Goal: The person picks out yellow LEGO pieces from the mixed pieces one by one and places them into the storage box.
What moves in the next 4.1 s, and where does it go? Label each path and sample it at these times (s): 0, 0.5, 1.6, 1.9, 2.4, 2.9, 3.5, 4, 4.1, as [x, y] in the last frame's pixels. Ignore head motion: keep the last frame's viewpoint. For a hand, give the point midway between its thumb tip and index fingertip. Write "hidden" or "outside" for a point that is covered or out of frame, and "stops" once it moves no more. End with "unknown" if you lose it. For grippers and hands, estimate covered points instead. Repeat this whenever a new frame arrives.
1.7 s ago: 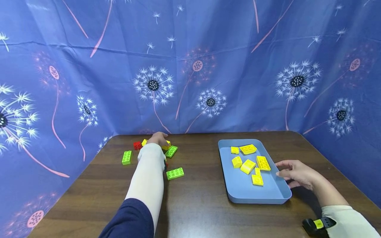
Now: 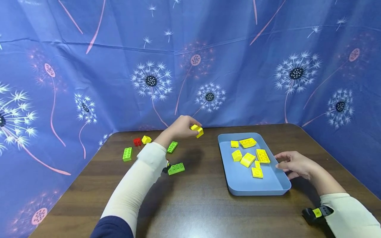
yellow stepped LEGO brick: [198, 131] [213, 140] [240, 164] [238, 171] stops
left hand: [204, 130] [219, 140] [246, 165] [246, 173] [246, 171] [231, 153] [201, 147] [181, 148] [176, 147]

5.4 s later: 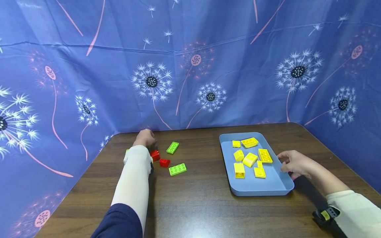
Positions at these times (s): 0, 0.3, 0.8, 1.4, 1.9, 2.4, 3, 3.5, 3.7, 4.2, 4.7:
yellow sloped LEGO brick: hidden hidden hidden [151, 144] [155, 136] [159, 133] [174, 134] [191, 138] [199, 137] [218, 137] [233, 138]
left hand: [156, 141] [154, 143] [152, 143] [152, 148] [158, 140] [164, 137] [181, 137] [198, 141] [206, 140] [227, 140] [240, 140]

